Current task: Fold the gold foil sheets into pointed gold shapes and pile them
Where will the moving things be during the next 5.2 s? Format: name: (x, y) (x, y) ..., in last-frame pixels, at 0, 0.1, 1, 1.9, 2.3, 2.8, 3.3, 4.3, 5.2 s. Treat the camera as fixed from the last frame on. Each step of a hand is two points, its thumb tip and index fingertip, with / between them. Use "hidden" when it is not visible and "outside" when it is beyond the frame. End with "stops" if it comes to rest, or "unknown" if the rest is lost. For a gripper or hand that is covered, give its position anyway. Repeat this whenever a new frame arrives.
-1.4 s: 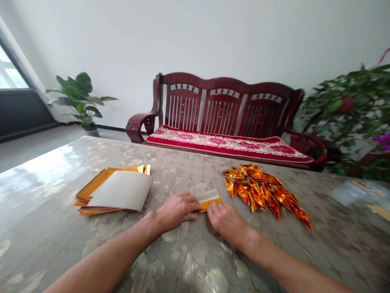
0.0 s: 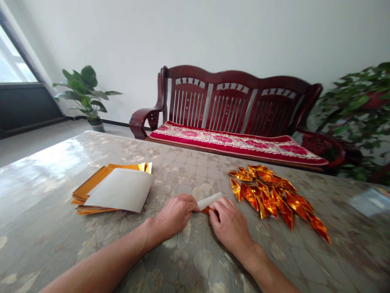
left hand: (191, 208)/(202, 214) (191, 208)/(202, 214) (197, 207)/(197, 212) (197, 206)/(197, 210) (197, 206)/(196, 209) (192, 207)/(198, 210) (191, 207)/(199, 210) (199, 205)/(198, 209) (198, 206)/(197, 209)

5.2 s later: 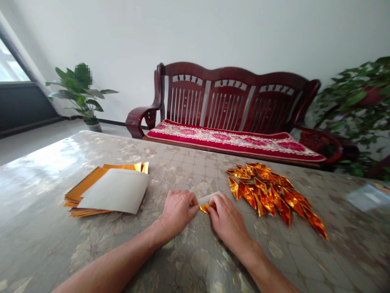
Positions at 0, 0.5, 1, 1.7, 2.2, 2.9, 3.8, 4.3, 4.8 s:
folded gold foil sheet: (205, 203) (207, 204) (207, 206) (211, 209) (210, 209) (210, 210) (209, 212) (210, 216) (210, 219)
left hand: (196, 205)/(194, 208) (204, 215)/(206, 215) (204, 224)/(203, 222) (207, 234)/(209, 233) (213, 233)/(214, 228) (213, 230)/(218, 226) (210, 234)/(212, 221) (210, 232)/(210, 222) (209, 236)/(209, 219)
right hand: (212, 206)/(212, 209) (212, 205)/(211, 210) (213, 211)/(210, 211) (229, 205)/(222, 202) (217, 205)/(216, 203) (217, 202)/(215, 202) (212, 205)/(208, 205) stops

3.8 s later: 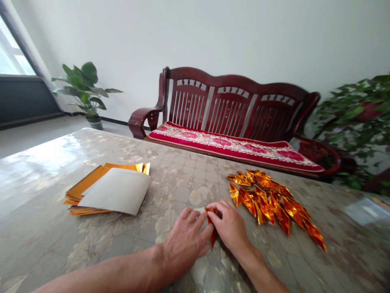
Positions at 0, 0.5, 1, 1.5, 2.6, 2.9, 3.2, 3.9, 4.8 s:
folded gold foil sheet: (209, 217) (209, 221) (210, 224) (209, 226) (205, 228) (205, 229) (205, 228) (206, 229) (208, 228)
left hand: (209, 240)/(211, 227) (209, 238)/(210, 227) (208, 242)/(208, 225) (208, 245)/(204, 222) (195, 218)/(199, 214) (195, 217)/(199, 214) (194, 216)/(199, 214) (198, 222)/(203, 217) (198, 222)/(203, 216)
right hand: (212, 211)/(208, 210) (211, 212)/(206, 213) (211, 212)/(206, 212) (210, 213)/(205, 212) (209, 212)/(205, 215) (210, 213)/(206, 217) (209, 214)/(207, 220) (213, 215)/(207, 215) (218, 223)/(212, 213)

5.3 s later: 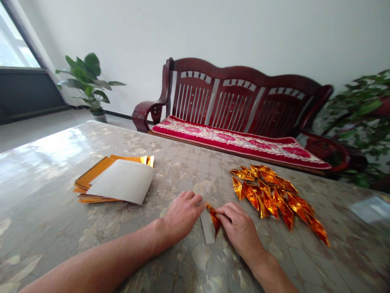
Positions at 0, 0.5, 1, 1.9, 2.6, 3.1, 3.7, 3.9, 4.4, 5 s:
left hand: (201, 212)/(206, 207) (200, 212)/(205, 208) (199, 211)/(206, 207) (199, 210)/(205, 207) (195, 204)/(204, 203) (216, 227)/(217, 216) (212, 225)/(213, 208) (210, 223)/(212, 208) (207, 223)/(211, 209) (206, 222)/(211, 214)
right hand: (219, 213)/(216, 215) (218, 212)/(212, 210) (218, 214)/(210, 214) (213, 216)/(208, 215) (214, 215)/(209, 215) (217, 216)/(213, 220) (222, 216)/(213, 215) (223, 216)/(216, 218) (232, 220)/(220, 219) (217, 220)/(217, 223)

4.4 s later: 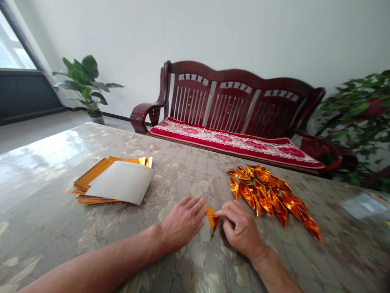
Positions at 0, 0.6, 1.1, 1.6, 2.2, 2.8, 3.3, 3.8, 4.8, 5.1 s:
left hand: (205, 222)/(209, 209) (204, 221)/(209, 213) (214, 231)/(208, 215) (213, 230)/(207, 213) (211, 232)/(208, 213) (209, 227)/(207, 225) (207, 224)/(204, 224) (207, 224)/(207, 221) stops
right hand: (229, 219)/(217, 218) (215, 219)/(215, 222) (215, 219)/(214, 221) (215, 219)/(216, 215) (217, 213)/(215, 212) (214, 215)/(212, 219) (214, 218)/(211, 221) (215, 210)/(204, 207) (215, 214)/(209, 202) (213, 219)/(210, 202)

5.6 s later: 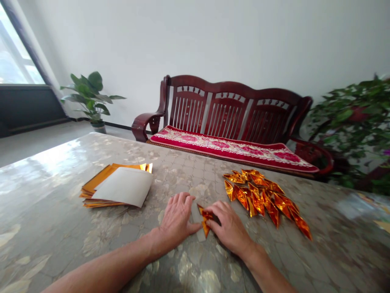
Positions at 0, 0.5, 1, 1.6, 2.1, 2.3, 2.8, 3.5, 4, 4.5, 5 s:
folded gold foil sheet: (202, 219) (200, 220) (202, 217) (205, 212) (205, 210) (204, 209) (206, 208) (206, 208) (205, 207) (206, 204) (206, 203)
left hand: (199, 222)/(196, 202) (183, 205)/(193, 204) (188, 205)/(202, 208) (193, 211)/(203, 211) (196, 207)/(194, 212) (195, 208)/(194, 212) (200, 210)/(198, 214) (197, 207)/(196, 210) (198, 205)/(201, 204) (198, 212)/(198, 213) (198, 209)/(198, 212)
right hand: (210, 220)/(204, 213) (209, 219)/(203, 220) (205, 230)/(204, 222) (216, 222)/(205, 214) (215, 220)/(206, 204) (216, 214)/(208, 209) (215, 213)/(210, 215) (215, 208)/(211, 203) (214, 208)/(212, 208) stops

